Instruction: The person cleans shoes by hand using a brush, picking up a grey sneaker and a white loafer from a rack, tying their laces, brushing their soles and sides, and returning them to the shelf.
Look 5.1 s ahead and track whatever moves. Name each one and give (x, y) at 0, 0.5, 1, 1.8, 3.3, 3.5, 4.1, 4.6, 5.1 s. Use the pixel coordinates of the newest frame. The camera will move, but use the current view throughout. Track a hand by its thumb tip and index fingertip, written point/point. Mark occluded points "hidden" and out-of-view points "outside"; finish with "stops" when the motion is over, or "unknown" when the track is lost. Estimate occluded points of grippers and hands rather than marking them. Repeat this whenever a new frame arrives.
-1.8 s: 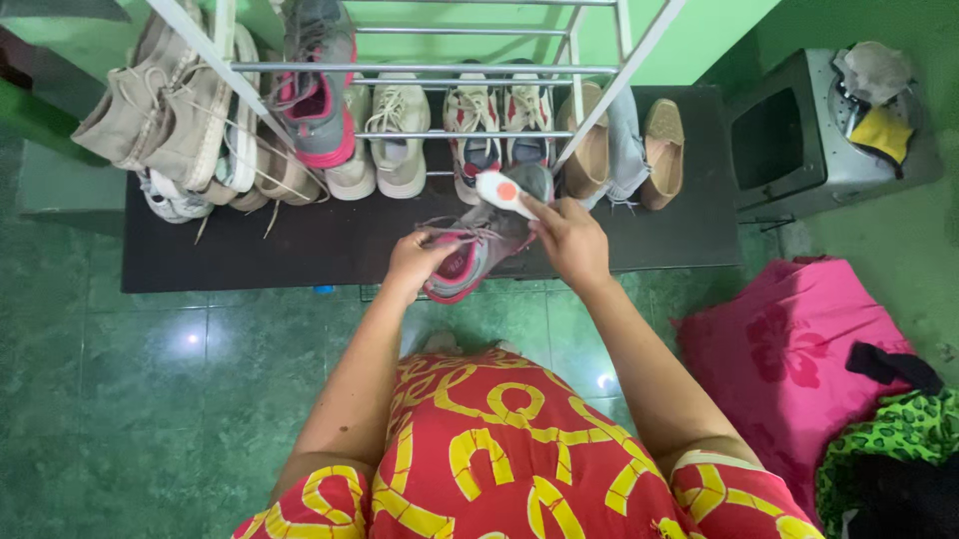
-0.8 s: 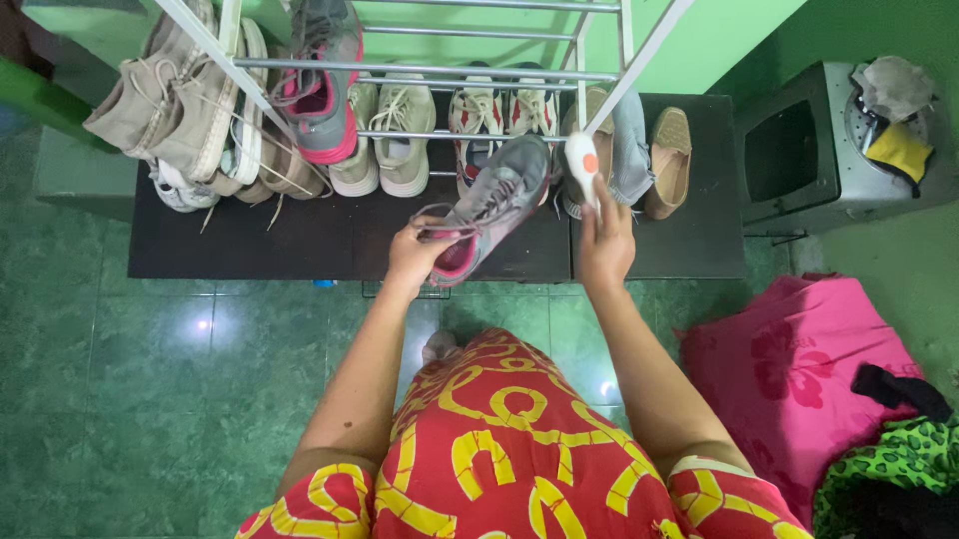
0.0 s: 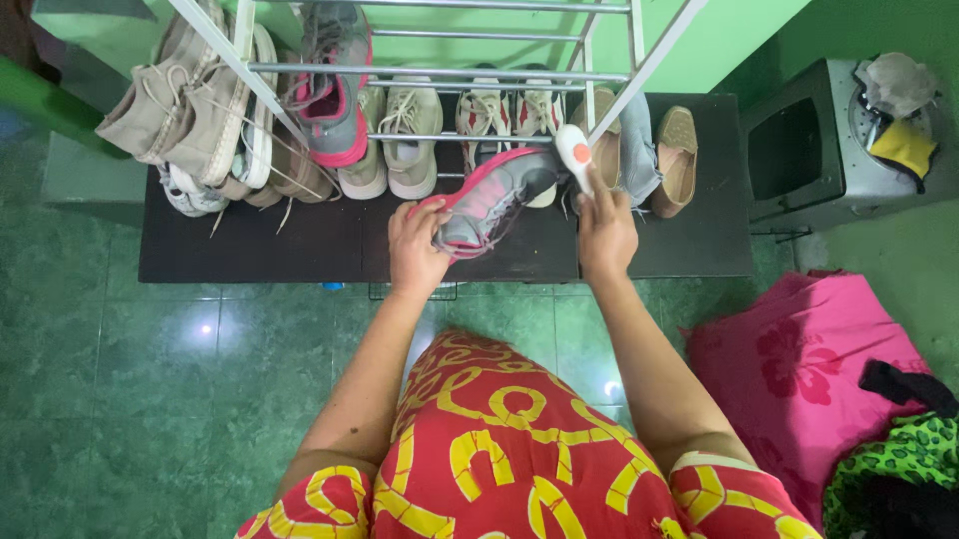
grey and pink sneaker: (491, 202) (487, 208) (478, 199) (471, 220) (473, 200) (474, 193) (465, 195) (466, 207) (466, 211)
white shoe brush: (578, 160) (548, 172) (573, 172) (514, 214) (557, 170) (484, 204) (537, 173) (554, 170) (562, 176)
left hand: (447, 236)/(448, 215) (453, 238)/(443, 215) (444, 239)/(433, 227) (437, 247)/(417, 208) (427, 232)/(409, 198) (428, 224)/(407, 195) (420, 221)/(398, 197) (415, 227)/(394, 202) (409, 241)/(395, 220)
right hand: (583, 201)/(593, 171) (562, 210)/(566, 182) (568, 204)/(585, 181) (547, 236)/(542, 206) (560, 207)/(563, 179) (518, 235)/(518, 208) (545, 210)/(545, 182) (573, 203)/(574, 177) (539, 215)/(562, 184)

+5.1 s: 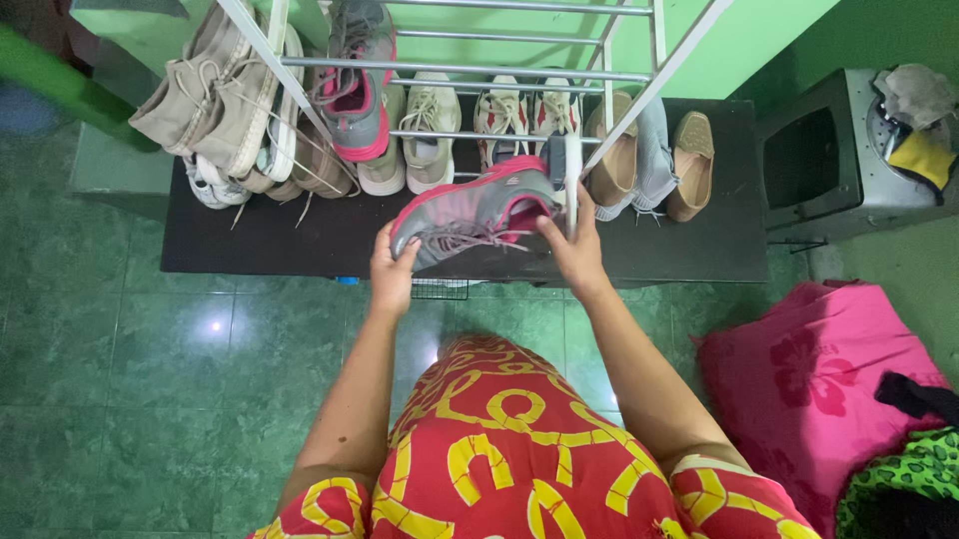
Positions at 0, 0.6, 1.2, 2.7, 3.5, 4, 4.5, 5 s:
grey and pink sneaker: (474, 214) (499, 248) (474, 217) (495, 224) (485, 208) (466, 203) (472, 208) (496, 207)
white shoe brush: (569, 180) (490, 191) (506, 189) (593, 169) (472, 231) (480, 222) (533, 189) (589, 167)
left hand: (417, 242)/(403, 222) (506, 272)/(470, 195) (458, 249)/(432, 188) (438, 234)/(417, 218) (446, 232)/(427, 221) (431, 224)/(417, 220) (440, 238)/(415, 212) (469, 265)/(441, 204)
right hand: (546, 219)/(570, 188) (523, 234)/(518, 190) (528, 218)/(526, 193) (571, 196)/(584, 189) (500, 268)/(499, 238) (502, 257)/(502, 233) (549, 227)/(550, 201) (592, 203)/(601, 179)

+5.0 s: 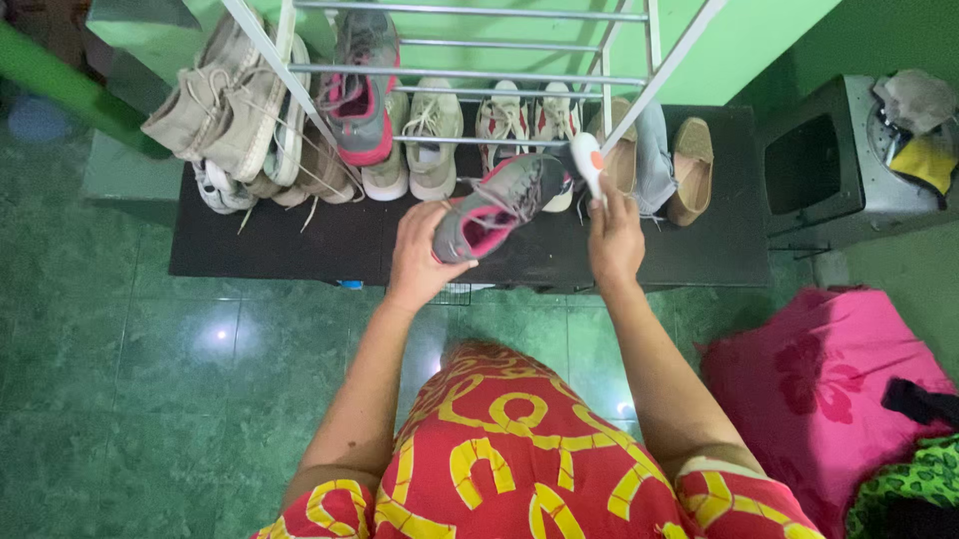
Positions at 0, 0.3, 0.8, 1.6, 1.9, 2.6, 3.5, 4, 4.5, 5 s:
grey and pink sneaker: (499, 207) (499, 209) (499, 209) (523, 221) (524, 242) (471, 216) (472, 194) (476, 204) (481, 233) (506, 240)
white shoe brush: (592, 168) (579, 170) (592, 162) (624, 165) (546, 181) (513, 202) (477, 235) (577, 180) (630, 189) (674, 211)
left hand: (472, 264)/(445, 204) (471, 268)/(461, 214) (462, 271)/(459, 220) (487, 287)/(452, 235) (472, 273)/(459, 220) (441, 228)/(423, 208) (398, 224)/(420, 234) (406, 226)/(423, 236) (414, 225)/(419, 232) (461, 213)/(456, 213)
right hand: (595, 203)/(604, 179) (582, 204)/(588, 180) (590, 196)/(598, 172) (581, 202)/(588, 202) (536, 226)/(551, 195) (526, 234)/(524, 208) (494, 270)/(480, 244) (565, 225)/(576, 199) (606, 245)/(608, 230) (632, 261)/(625, 256)

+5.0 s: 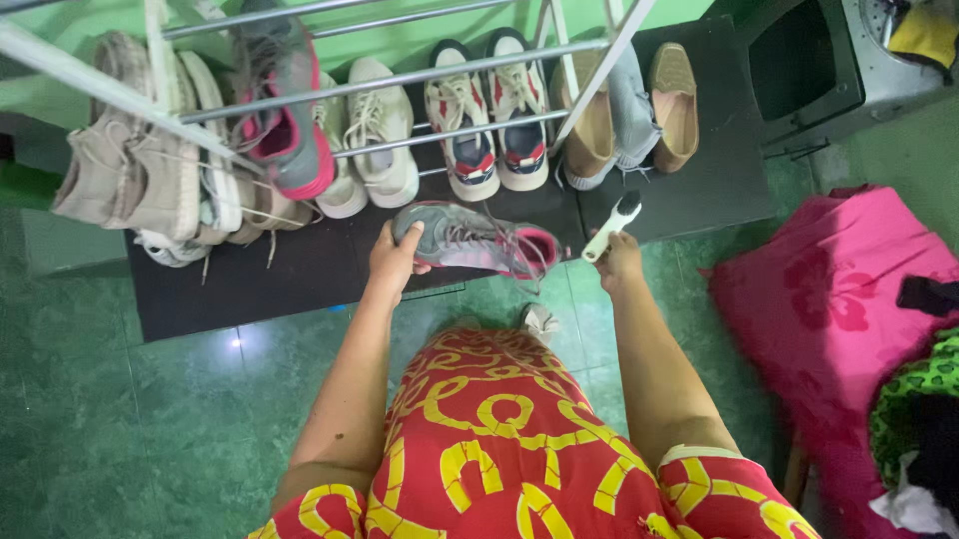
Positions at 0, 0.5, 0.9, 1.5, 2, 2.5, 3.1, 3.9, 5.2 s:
grey and pink sneaker: (472, 241) (487, 259) (493, 255) (485, 249) (492, 167) (452, 69) (423, 56) (425, 60) (406, 29)
white shoe brush: (611, 228) (603, 214) (629, 188) stops
grey and pink sneaker: (280, 105) (280, 105) (280, 105) (280, 105) (280, 105) (338, 54) (347, 71) (354, 72) (348, 48)
off-white laced loafer: (102, 142) (102, 142) (102, 142) (102, 142) (102, 142) (102, 142) (102, 142) (102, 142) (147, 95)
off-white laced loafer: (165, 162) (165, 162) (165, 162) (165, 162) (165, 162) (165, 162) (165, 162) (165, 162) (182, 94)
left hand: (418, 223)/(415, 221) (462, 234)/(446, 219) (464, 231)/(449, 217) (441, 208)/(435, 205) (449, 171)/(428, 140) (377, 126)/(322, 84) (376, 139)/(350, 115) (389, 142)/(352, 112) (152, 179)/(73, 149)
right hand: (613, 231)/(606, 226) (593, 236)/(596, 233) (595, 243)/(598, 247) (545, 287)/(531, 249) (544, 229)/(533, 193) (484, 116)/(481, 98) (445, 85)/(446, 78) (451, 91)/(463, 76) (147, 177)/(131, 158)

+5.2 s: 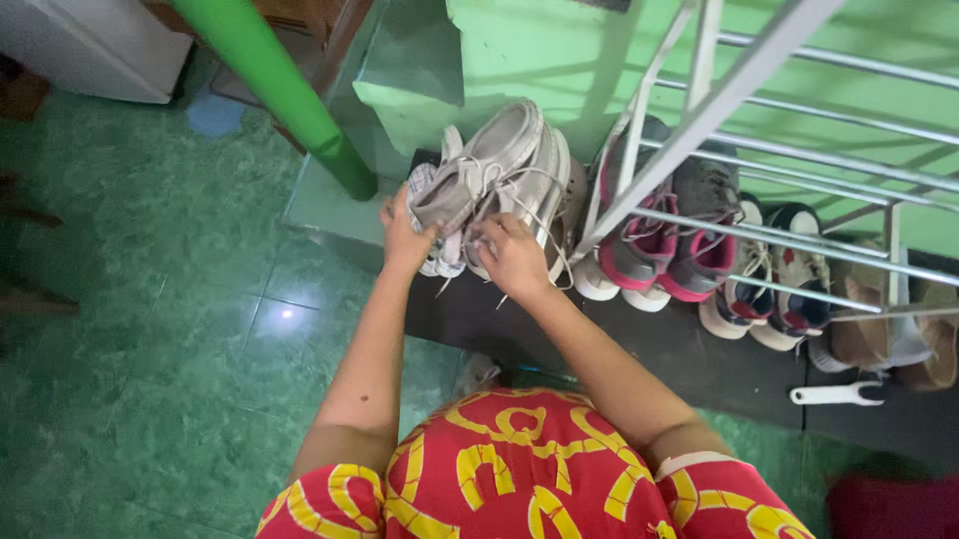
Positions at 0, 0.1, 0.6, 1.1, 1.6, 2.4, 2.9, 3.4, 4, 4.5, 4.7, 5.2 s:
off-white laced loafer: (474, 171) (477, 169) (473, 159) (455, 153) (448, 142) (365, 109) (459, 108) (447, 107) (434, 103) (433, 105) (450, 137) (479, 204)
off-white laced loafer: (530, 195) (527, 192) (517, 177) (510, 165) (510, 160) (528, 157) (533, 157) (518, 172) stops
left hand: (436, 227)/(400, 186) (443, 223)/(404, 178) (437, 213)/(423, 188) (411, 220)/(404, 205) (397, 205)/(387, 187) (370, 202)/(362, 195) (409, 193)/(399, 180) (409, 185)/(404, 175) (401, 185)/(401, 173) (399, 190)/(393, 176) (411, 220)/(400, 206) (464, 308)/(460, 281)
right hand: (480, 244)/(477, 227) (476, 244)/(472, 228) (460, 247)/(470, 224) (466, 245)/(472, 216) (482, 229)/(484, 209) (524, 221)/(523, 204) (486, 227)/(505, 216) (433, 201)/(444, 169) (458, 148)/(466, 147) (481, 189)/(483, 163) (462, 216)/(482, 166) (485, 255)/(503, 211)

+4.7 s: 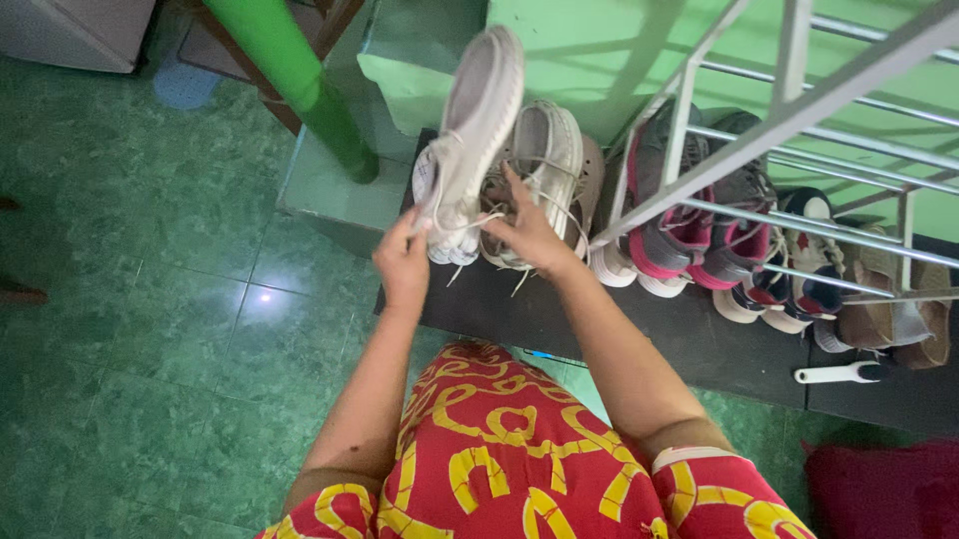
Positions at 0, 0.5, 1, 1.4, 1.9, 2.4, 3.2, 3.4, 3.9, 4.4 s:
off-white laced loafer: (472, 138) (502, 212) (586, 330) (639, 380) (680, 364) (676, 353) (688, 369) (713, 385) (711, 383) (690, 381)
left hand: (426, 225)/(415, 210) (484, 321)/(481, 293) (570, 369)/(556, 322) (612, 386)/(603, 374) (656, 385)/(651, 371) (652, 376)/(640, 371) (689, 364)/(671, 361) (713, 358)/(690, 351) (705, 333)/(693, 313) (700, 362)/(697, 354)
right hand: (483, 224)/(504, 167) (508, 266)/(527, 217) (600, 373)/(607, 322) (656, 407)/(665, 385) (701, 398)/(708, 383) (705, 386)/(704, 374) (696, 392)/(708, 374) (726, 387)/(731, 361) (757, 337)/(748, 343) (761, 333)/(739, 332)

